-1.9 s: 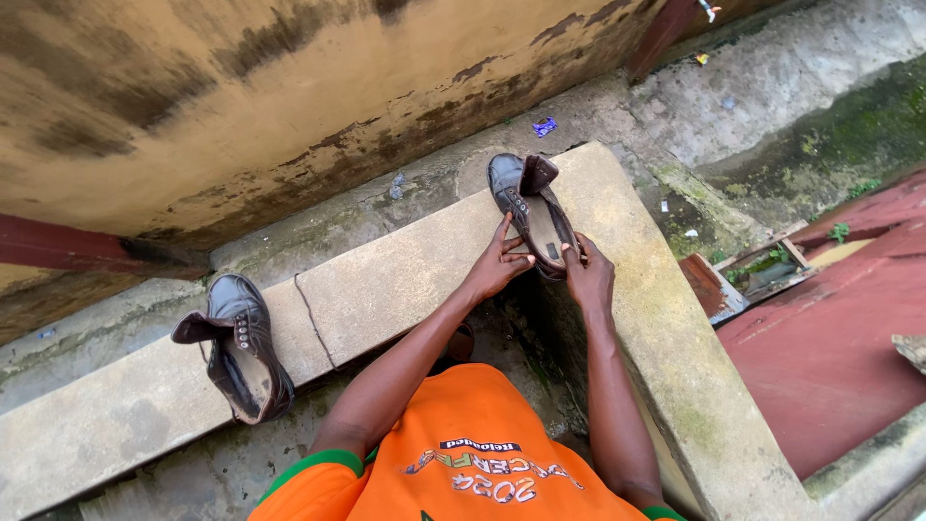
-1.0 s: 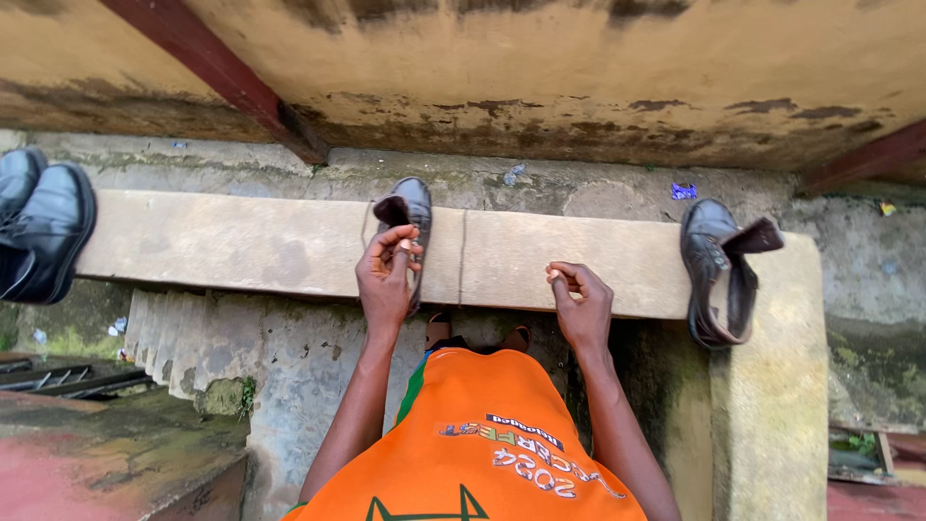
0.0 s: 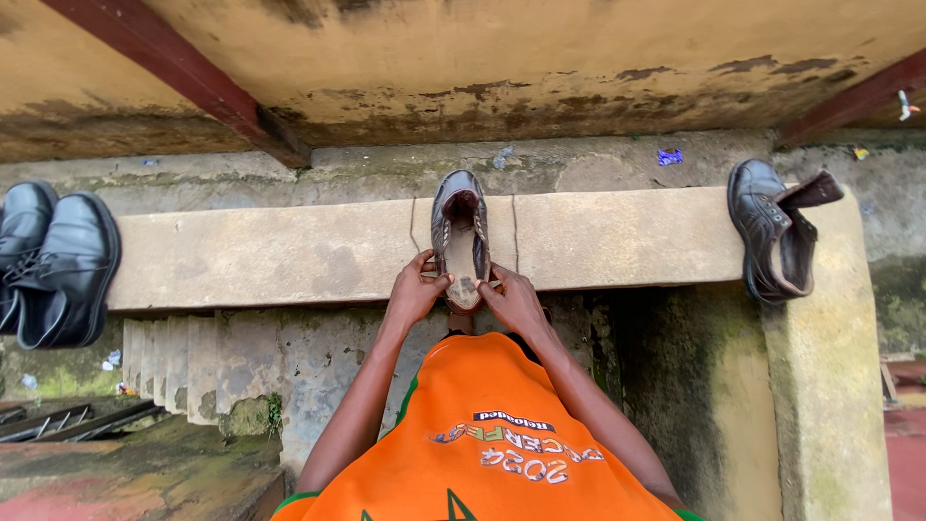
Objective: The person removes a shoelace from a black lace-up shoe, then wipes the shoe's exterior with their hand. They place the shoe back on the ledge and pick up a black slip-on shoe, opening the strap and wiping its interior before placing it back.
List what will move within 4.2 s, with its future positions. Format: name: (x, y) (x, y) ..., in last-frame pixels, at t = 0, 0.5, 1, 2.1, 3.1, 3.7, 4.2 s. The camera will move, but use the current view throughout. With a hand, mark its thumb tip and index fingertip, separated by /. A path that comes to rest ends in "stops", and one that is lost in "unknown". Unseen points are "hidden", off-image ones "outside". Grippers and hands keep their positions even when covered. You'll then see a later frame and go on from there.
dark unlaced leather boot: (460, 239) (512, 236) (618, 228) (650, 223) (643, 231) stops
thin dark shoelace: (515, 232) (515, 232) (515, 232) (515, 232) (507, 239) (556, 250) (715, 244)
left hand: (449, 277)/(429, 251) (499, 281)/(477, 249) (609, 270)/(581, 231) (652, 265)/(617, 227) (491, 272)/(484, 253) (559, 230)/(567, 232) (735, 148)/(733, 158)
right hand: (477, 281)/(484, 264) (536, 287)/(539, 264) (648, 275)/(647, 258) (682, 266)/(682, 254) (507, 265)/(520, 261) (566, 281)/(570, 277) (729, 324)/(728, 318)

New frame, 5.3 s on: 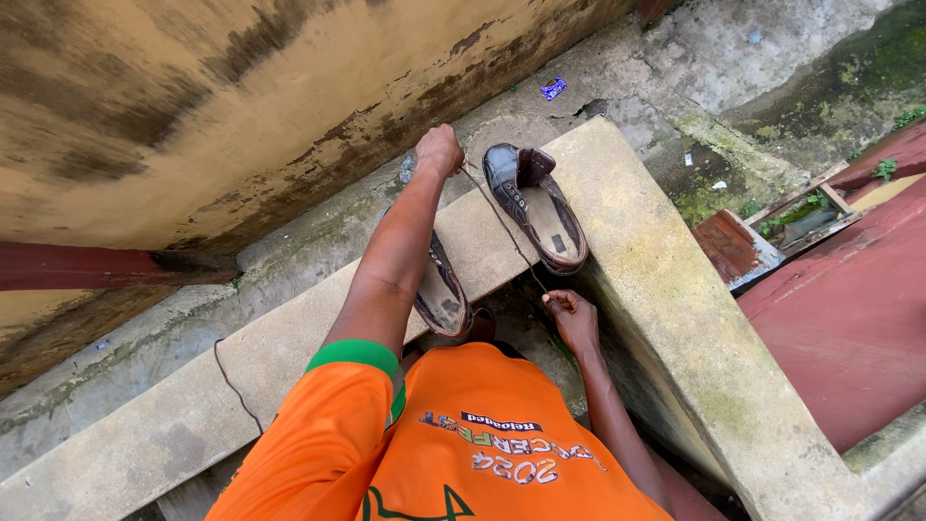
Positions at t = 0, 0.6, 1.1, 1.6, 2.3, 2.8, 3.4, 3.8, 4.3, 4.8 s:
thin dark shoelace: (234, 386) (234, 386) (234, 386) (219, 379) (287, 346) (401, 308) (424, 278) stops
left hand: (456, 157)/(452, 158) (472, 164)/(468, 148) (273, 319)/(267, 309) (230, 397)/(210, 401) (288, 370)/(301, 367) (345, 258)/(360, 254) (379, 210)/(382, 214) (381, 217)/(377, 213) (321, 303)/(324, 288) (295, 389)/(307, 370)
right hand: (546, 298)/(550, 297) (536, 291)/(538, 284) (494, 281)/(492, 270) (286, 361)/(283, 349) (309, 403)/(315, 402) (435, 362)/(433, 362) (465, 357)/(472, 354) (476, 360)/(482, 348) (468, 360)/(472, 346) (363, 384)/(360, 369)

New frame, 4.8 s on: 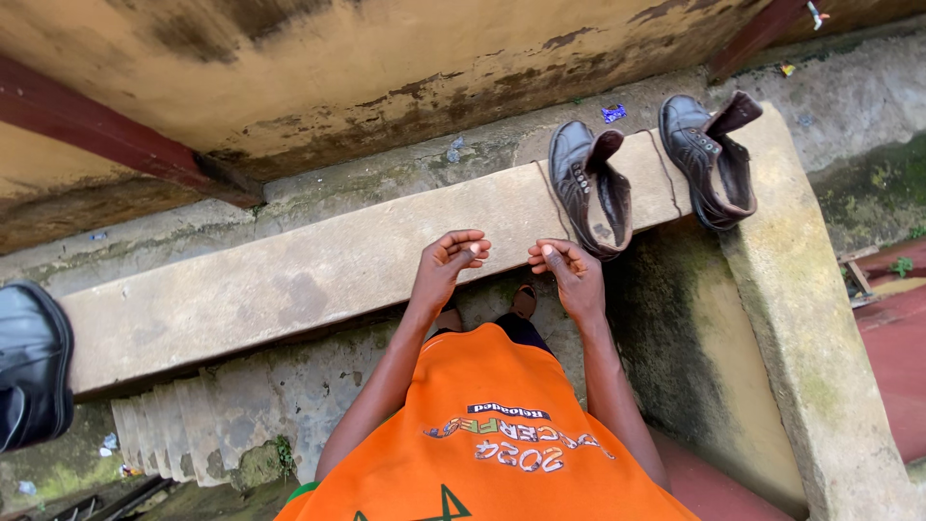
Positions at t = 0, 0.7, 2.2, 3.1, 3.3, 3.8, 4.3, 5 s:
left hand: (474, 247)/(480, 236) (455, 303)/(459, 289) outside outside outside outside outside outside
right hand: (549, 250)/(538, 242) (517, 279)/(505, 268) outside outside (16, 507)/(18, 503) (34, 418)/(37, 416) (50, 398)/(53, 392) (54, 416)/(56, 407)

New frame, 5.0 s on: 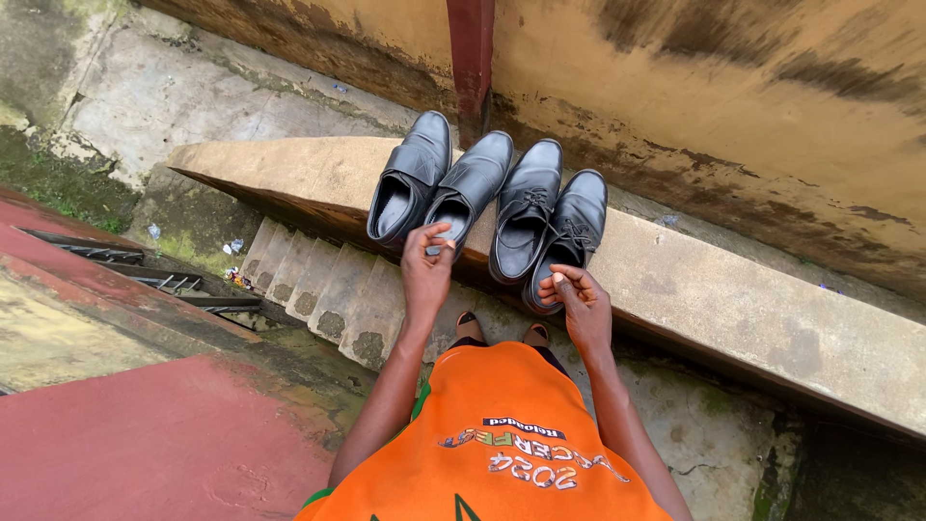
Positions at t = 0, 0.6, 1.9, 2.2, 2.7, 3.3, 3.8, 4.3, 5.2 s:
black slip-on shoe with strap: (467, 192) (473, 197) (666, 283) (727, 286) (786, 325) (829, 339) (800, 310) (801, 280) (829, 293)
left hand: (451, 245)/(449, 227) (439, 251)/(420, 244) (564, 310)/(560, 270) (592, 295)/(592, 271) (670, 328)/(655, 295) (677, 339)/(694, 298) (661, 308)/(660, 278) (656, 303)/(644, 271) (683, 319)/(670, 281)
right hand: (560, 278)/(552, 269) (555, 280)/(548, 270) (672, 293)/(676, 278) (798, 345)/(744, 338) (720, 341)/(767, 313) (820, 343)/(823, 329) (846, 322)/(885, 304) (761, 314)/(823, 295) (797, 356)/(798, 339)

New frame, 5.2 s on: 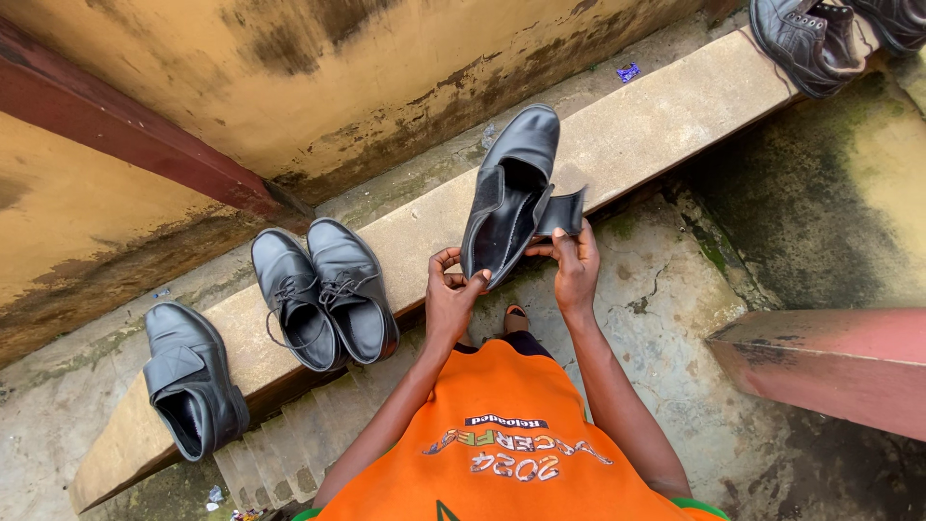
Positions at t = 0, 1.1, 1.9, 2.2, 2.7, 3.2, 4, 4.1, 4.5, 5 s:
black slip-on shoe with strap: (511, 195) (559, 139) (544, 120) (501, 170) (511, 225) (511, 206) (463, 150) (468, 152) (516, 116) (663, 45)
left hand: (485, 275)/(458, 253) (544, 241)/(497, 196) (539, 191)/(478, 142) (468, 157)/(462, 118) (513, 211)/(482, 150) (508, 206)/(473, 144) (480, 172)/(414, 166) (504, 187)/(422, 172) (563, 210)/(512, 154) (609, 216)/(613, 196)
right hand: (560, 229)/(553, 215) (543, 208)/(546, 194) (554, 188)/(550, 176) (531, 205)/(530, 161) (497, 180)/(483, 164) (517, 122)/(499, 94) (515, 214)/(514, 176) (531, 206)/(524, 177) (550, 199)/(540, 207) (670, 131)/(665, 99)

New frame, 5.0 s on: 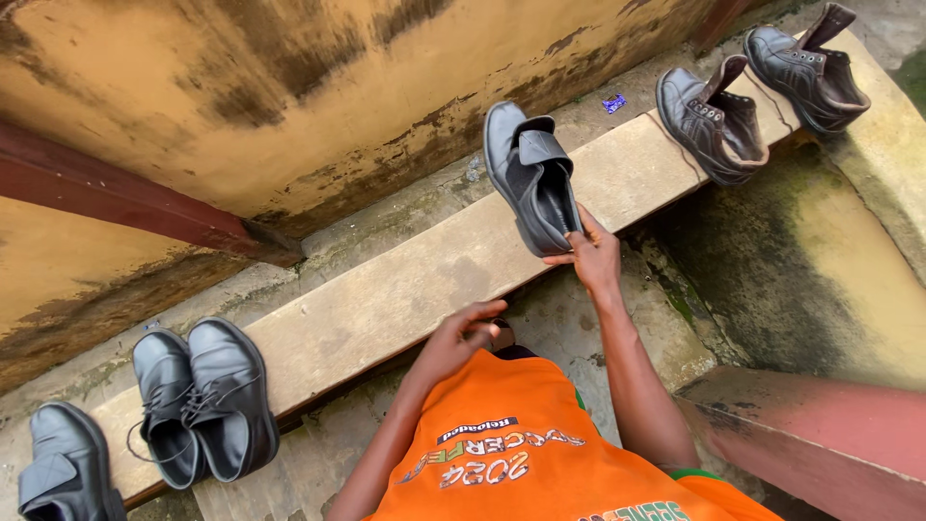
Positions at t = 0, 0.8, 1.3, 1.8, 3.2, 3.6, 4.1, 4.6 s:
black slip-on shoe with strap: (531, 178) (577, 181) (583, 194) stops
black slip-on shoe with strap: (65, 470) (65, 470) (65, 470) (65, 470) (142, 440) (116, 465) (129, 461) (235, 358)
left hand: (496, 329)/(504, 305) (469, 308)/(471, 292) (286, 371)/(274, 357) (235, 420)/(206, 414) (162, 496)/(153, 493) (167, 515)/(150, 511) (206, 492)/(162, 476) (293, 420)/(258, 386)
right hand: (571, 234)/(568, 201) (609, 229)/(611, 197) (608, 220)/(615, 206) (471, 271)/(462, 262) (415, 316)/(408, 304) (391, 332)/(384, 319) (396, 334)/(385, 325) (399, 335)/(390, 324)

